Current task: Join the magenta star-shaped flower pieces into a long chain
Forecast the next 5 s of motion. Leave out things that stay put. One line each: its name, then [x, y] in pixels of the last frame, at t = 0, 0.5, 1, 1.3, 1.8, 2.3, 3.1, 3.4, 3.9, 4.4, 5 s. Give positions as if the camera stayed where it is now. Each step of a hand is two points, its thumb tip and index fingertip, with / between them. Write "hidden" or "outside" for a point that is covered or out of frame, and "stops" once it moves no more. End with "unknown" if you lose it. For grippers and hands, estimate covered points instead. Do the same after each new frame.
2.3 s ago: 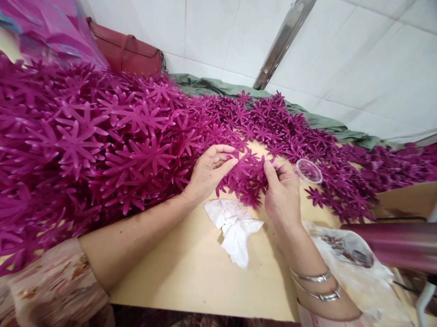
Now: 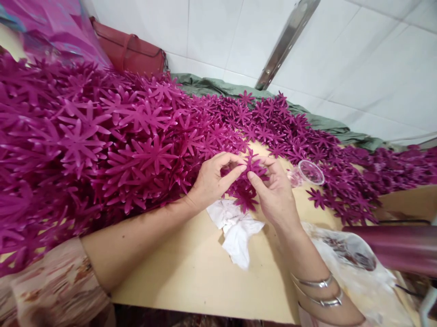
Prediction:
left hand: [244, 168]/[244, 166] [246, 166]/[243, 165] [242, 161]/[241, 165] [241, 161]/[240, 159] [248, 171]/[245, 170] [237, 157]/[229, 162] [248, 169]/[247, 159] [249, 174]/[252, 169] [231, 153]/[229, 154] [242, 169]/[238, 163] [248, 171]/[247, 173]
right hand: [247, 172]/[253, 161] [250, 170]/[252, 168] [259, 165]/[256, 172] [259, 166]/[254, 171] [254, 167]/[252, 172] [274, 160]/[270, 167] [261, 164]/[261, 173] [253, 169]/[255, 177] [270, 161]/[269, 172] [258, 167]/[267, 158] [259, 165]/[267, 165]

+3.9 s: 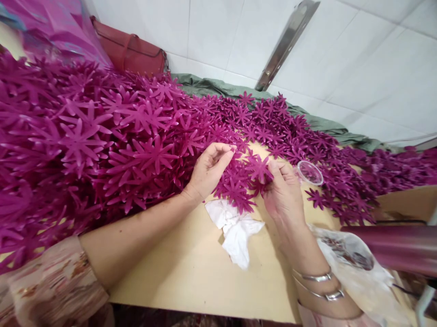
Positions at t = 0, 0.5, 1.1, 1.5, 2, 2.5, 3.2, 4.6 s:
bunch of magenta star-shaped flower pieces: [242, 183] [242, 187] [245, 189] [245, 189] [245, 194] [244, 192] [243, 186] [242, 186]
left hand: [231, 153]/[229, 154] [243, 169]/[238, 163] [248, 172]/[248, 173] [250, 173]/[247, 176] [254, 182]/[251, 175] [249, 177]/[248, 177] [228, 161]/[235, 164] [235, 161]/[240, 157]
right hand: [270, 162]/[269, 172] [258, 167]/[267, 158] [259, 166]/[267, 165] [267, 162]/[266, 170] [259, 166]/[263, 171] [252, 168]/[256, 164] [265, 164]/[267, 166] [272, 162]/[267, 164]

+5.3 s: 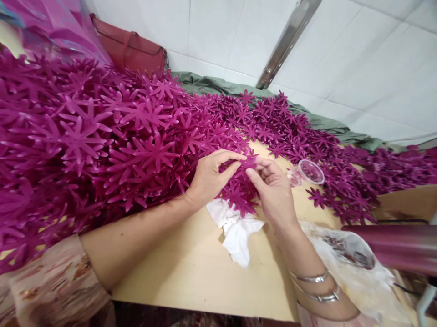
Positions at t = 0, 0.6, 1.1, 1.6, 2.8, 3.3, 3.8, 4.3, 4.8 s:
left hand: [239, 163]/[246, 161] [237, 159]/[234, 147] [249, 172]/[248, 160] [251, 172]/[253, 170] [244, 167]/[246, 168] [251, 172]/[253, 172] [234, 153]/[233, 159] [238, 154]/[232, 160] [240, 162]/[239, 158]
right hand: [250, 167]/[253, 161] [268, 162]/[268, 157] [255, 166]/[256, 173] [246, 172]/[252, 178] [252, 166]/[255, 169] [246, 173]/[253, 177] [265, 164]/[271, 171] [279, 155]/[269, 162] [258, 166]/[270, 161]

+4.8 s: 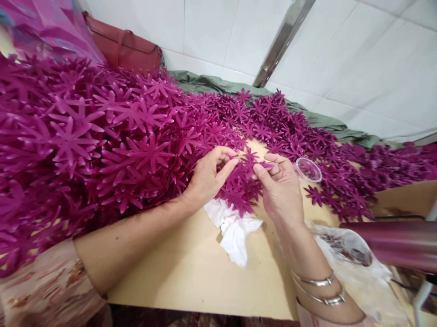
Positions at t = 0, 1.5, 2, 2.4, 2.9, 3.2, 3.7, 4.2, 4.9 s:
bunch of magenta star-shaped flower pieces: [240, 185] [242, 190] [242, 182] [244, 193] [240, 185] [237, 182] [240, 185] [246, 188] [242, 176]
left hand: [236, 161]/[235, 157] [246, 172]/[250, 163] [222, 154]/[230, 154] [254, 180]/[246, 170] [237, 157]/[234, 162] [226, 150]/[225, 148] [233, 154]/[233, 146] [243, 199]/[249, 183] [223, 167]/[233, 160]
right hand: [254, 165]/[266, 159] [249, 169]/[257, 178] [259, 161]/[260, 169] [256, 163]/[256, 162] [249, 168]/[253, 156] [252, 166]/[259, 154] [263, 160]/[262, 152] [251, 169]/[246, 161] [254, 173]/[253, 161]

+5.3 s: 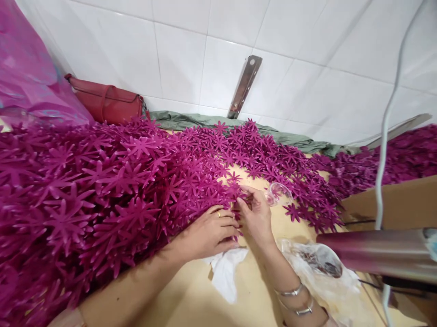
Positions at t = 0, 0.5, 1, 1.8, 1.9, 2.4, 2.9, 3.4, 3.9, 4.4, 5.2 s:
bunch of magenta star-shaped flower pieces: [229, 200] [221, 197] [230, 202] [226, 206] [227, 207] [225, 206] [216, 203] [218, 209] stops
left hand: [239, 242]/[241, 235] [216, 203]/[221, 193] [228, 211]/[221, 191] [216, 201]/[213, 197] [219, 201]/[213, 200] [215, 193]/[211, 196] [215, 192]/[212, 197] [220, 198]/[218, 205] [221, 201]/[222, 198] [221, 201]/[217, 199] [223, 201]/[217, 197]
right hand: [239, 197]/[241, 187] [239, 199]/[230, 190] [243, 193]/[246, 191] [268, 186]/[271, 187] [266, 186]/[273, 187] [265, 194]/[259, 185] [227, 207]/[224, 197] [221, 204]/[219, 197] [225, 204]/[221, 204] [226, 202]/[226, 199] [226, 201]/[225, 199]

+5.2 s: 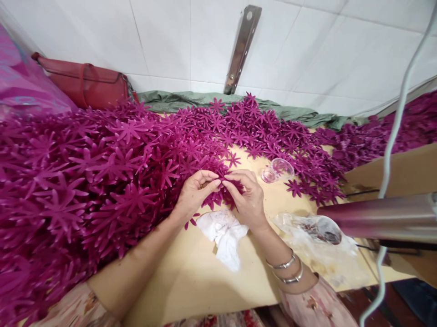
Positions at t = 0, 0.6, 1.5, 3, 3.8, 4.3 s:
left hand: [222, 182]/[216, 178] [223, 184]/[215, 174] [217, 178]/[214, 178] [213, 176]/[207, 177] stops
right hand: [226, 181]/[225, 179] [227, 179]/[228, 185] [236, 175]/[235, 181] [245, 170]/[248, 173] [248, 169]/[248, 186] [236, 178]/[232, 174]

